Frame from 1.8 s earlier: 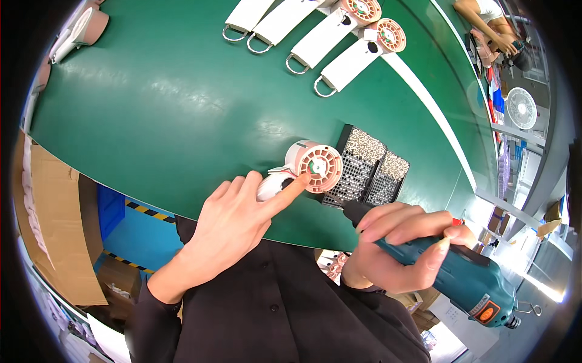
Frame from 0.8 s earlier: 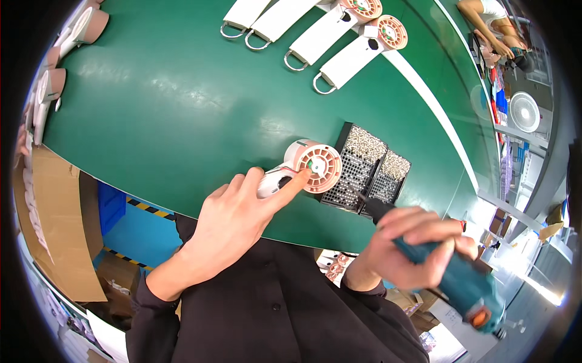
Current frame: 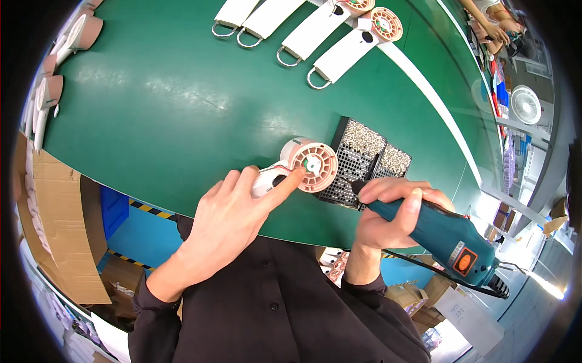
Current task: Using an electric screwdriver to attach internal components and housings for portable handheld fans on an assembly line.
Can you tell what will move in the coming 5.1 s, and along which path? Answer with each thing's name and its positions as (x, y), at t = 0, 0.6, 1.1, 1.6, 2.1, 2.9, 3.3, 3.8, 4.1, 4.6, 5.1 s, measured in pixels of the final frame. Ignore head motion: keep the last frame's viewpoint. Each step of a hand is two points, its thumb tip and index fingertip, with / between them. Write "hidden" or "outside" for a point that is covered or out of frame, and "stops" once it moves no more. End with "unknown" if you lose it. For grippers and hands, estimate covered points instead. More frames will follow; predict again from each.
teal electric screwdriver: (429, 229) (428, 276) (394, 255) (430, 286) (449, 241) (450, 262) (441, 265) (433, 234) (433, 233) (398, 312) (351, 261)
white and pink handheld fan: (282, 175) (283, 188) (284, 189) (283, 187) (280, 182) (279, 183) (284, 186) (283, 192) (279, 190) (215, 119) outside
left hand: (261, 200)/(298, 167) (261, 213)/(298, 187) (260, 214)/(299, 187) (256, 211)/(300, 186) (260, 208)/(298, 181) (259, 208)/(298, 180) (258, 210)/(301, 181) (265, 215)/(272, 171) (266, 209)/(259, 176) (197, 150)/(180, 112) outside
right hand: (415, 194)/(430, 191) (434, 267)/(452, 233) (355, 201)/(375, 195) (426, 287)/(463, 251) (448, 212)/(453, 211) (460, 243)/(464, 234) (443, 244)/(459, 222) (404, 191)/(419, 187) (393, 182)/(416, 171) (389, 342)/(426, 301) (304, 230)/(332, 219)

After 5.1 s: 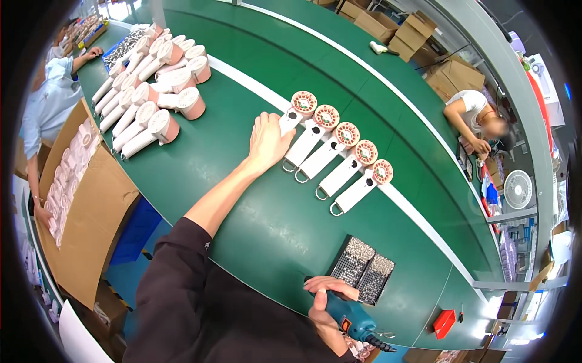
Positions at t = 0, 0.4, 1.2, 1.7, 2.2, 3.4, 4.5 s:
teal electric screwdriver: (344, 311) (357, 295) (399, 288) (407, 293) (405, 302) (357, 302) (375, 320)
white and pink handheld fan: (288, 121) (276, 147) stops
white and pink handheld fan: (151, 135) (151, 135) (151, 135) (154, 133) (169, 148) (303, 230) (301, 230)
left hand: (289, 132)/(276, 119) (325, 230)/(335, 229) (256, 302)/(278, 288) (158, 147)/(144, 130) (172, 159)/(171, 163) (307, 253)/(300, 226) (304, 252)/(299, 228)
right hand: (316, 289)/(335, 284) (332, 274)/(345, 269) (392, 266)/(403, 266) (410, 276)/(411, 274) (411, 288)/(417, 280) (355, 300)/(361, 283) (377, 330)/(395, 309)

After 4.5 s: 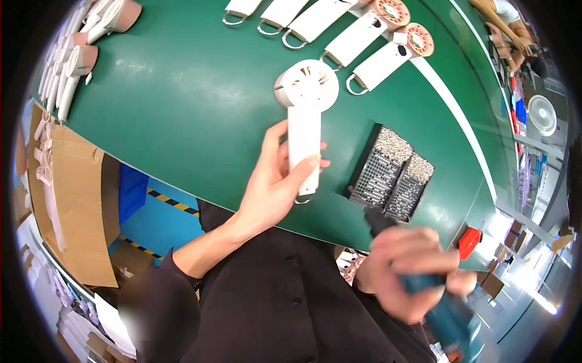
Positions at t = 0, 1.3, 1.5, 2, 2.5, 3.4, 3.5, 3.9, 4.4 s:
teal electric screwdriver: (427, 290) (456, 274) (442, 263) (424, 271) (452, 242) (456, 275) (447, 272) (423, 256) (427, 269)
white and pink handheld fan: (305, 125) (313, 174) (313, 174) (315, 176) (312, 173) (312, 189) stops
left hand: (313, 159)/(301, 122) (279, 200)/(326, 173) (283, 199)/(329, 171) (286, 199)/(331, 169) (292, 195)/(323, 169) (285, 210)/(325, 187) (286, 211)/(325, 187) (285, 212)/(323, 190) (281, 208)/(324, 186)
right hand: (429, 309)/(456, 276) (466, 270)/(479, 240) (427, 238)/(446, 219) (371, 230)/(409, 220) (441, 209)/(458, 204) (472, 268)/(488, 239) (452, 271)/(473, 235) (376, 217)/(415, 204) (396, 244)/(418, 217)

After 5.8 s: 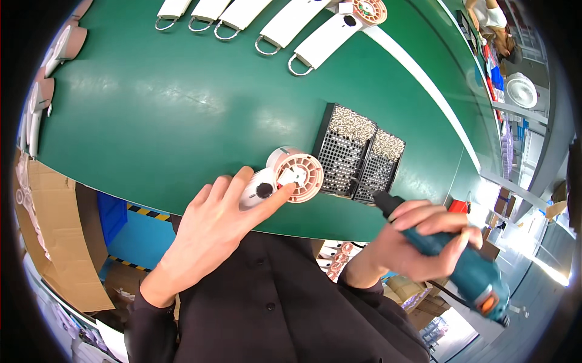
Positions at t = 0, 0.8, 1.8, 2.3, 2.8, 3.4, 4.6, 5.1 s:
teal electric screwdriver: (447, 254) (417, 230) (374, 270) (441, 237) (435, 210) (436, 200) (381, 281) (399, 294)
white and pink handheld fan: (265, 185) (269, 192) outside (130, 23) stops
white and pink handheld fan: (38, 109) (38, 109) (38, 109) (38, 109) (47, 118) (141, 119) (285, 121) (281, 119)
left hand: (237, 212)/(287, 186) (248, 211)/(247, 172) outside unknown
right hand: (466, 244)/(474, 228) (391, 197)/(404, 184) (337, 245)/(364, 223) (443, 206)/(450, 193) (420, 172)/(435, 170) (418, 160)/(431, 161) (355, 260)/(375, 232) (396, 293)/(411, 264)

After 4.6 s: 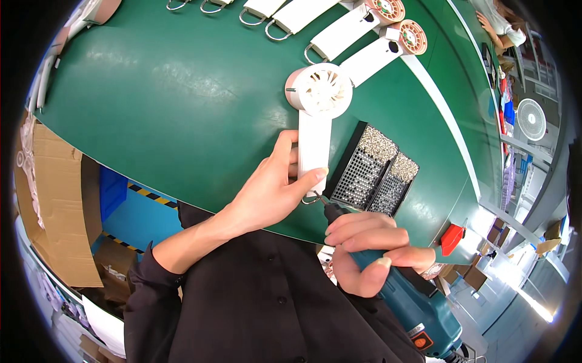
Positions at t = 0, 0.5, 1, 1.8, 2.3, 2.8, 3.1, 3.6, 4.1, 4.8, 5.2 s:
teal electric screwdriver: (400, 290) (411, 302) (444, 232) (449, 277) (434, 269) (407, 283) (406, 284) (442, 253) (431, 248) (429, 283) (410, 263)
white and pink handheld fan: (316, 130) (312, 127) (282, 147) (298, 178) (301, 181) (301, 181) (298, 178) (292, 176) (293, 176) (295, 188) (299, 191)
left hand: (322, 170)/(310, 142) (315, 169)/(307, 143) (254, 177)/(260, 145) (269, 204)/(317, 180) (269, 206)/(313, 182) (271, 206)/(316, 179) (270, 203)/(313, 179) (262, 199)/(310, 174) (265, 198)/(311, 174) (266, 210)/(308, 188) (271, 211)/(308, 188)
right hand: (379, 271)/(399, 248) (409, 301)/(424, 277) (437, 198)/(449, 194) (469, 264)/(475, 244) (437, 252)/(447, 225) (377, 249)/(408, 234) (359, 248)/(397, 232) (437, 226)/(452, 215) (418, 213)/(430, 207) (439, 281)/(462, 242) (391, 226)/(407, 203)

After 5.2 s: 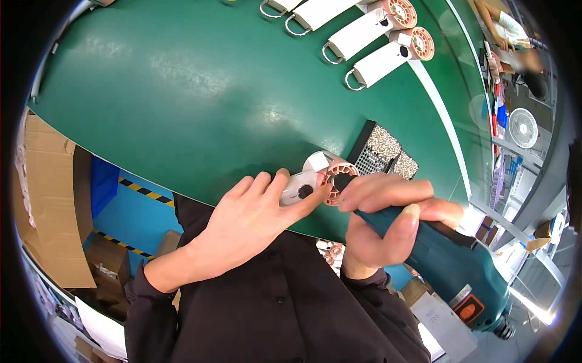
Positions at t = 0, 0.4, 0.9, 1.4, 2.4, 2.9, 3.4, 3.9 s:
teal electric screwdriver: (432, 252) (424, 261) (459, 240) (453, 233) (448, 276) (450, 240) (446, 259) (413, 279)
white and pink handheld fan: (306, 186) (305, 185) (301, 178) (297, 172) (306, 181) (305, 188) (305, 186) outside
left hand: (280, 206)/(319, 184) (280, 206)/(319, 185) (270, 197)/(320, 178) (277, 195)/(324, 172) (279, 202)/(325, 179) (281, 206)/(303, 167) (284, 206)/(291, 169) outside
right hand: (416, 220)/(427, 200) (398, 218)/(410, 202) (466, 216)/(468, 211) (455, 208)/(458, 207) (459, 271)/(473, 245) (440, 205)/(442, 196) (428, 229)/(445, 215) (392, 255)/(412, 240)

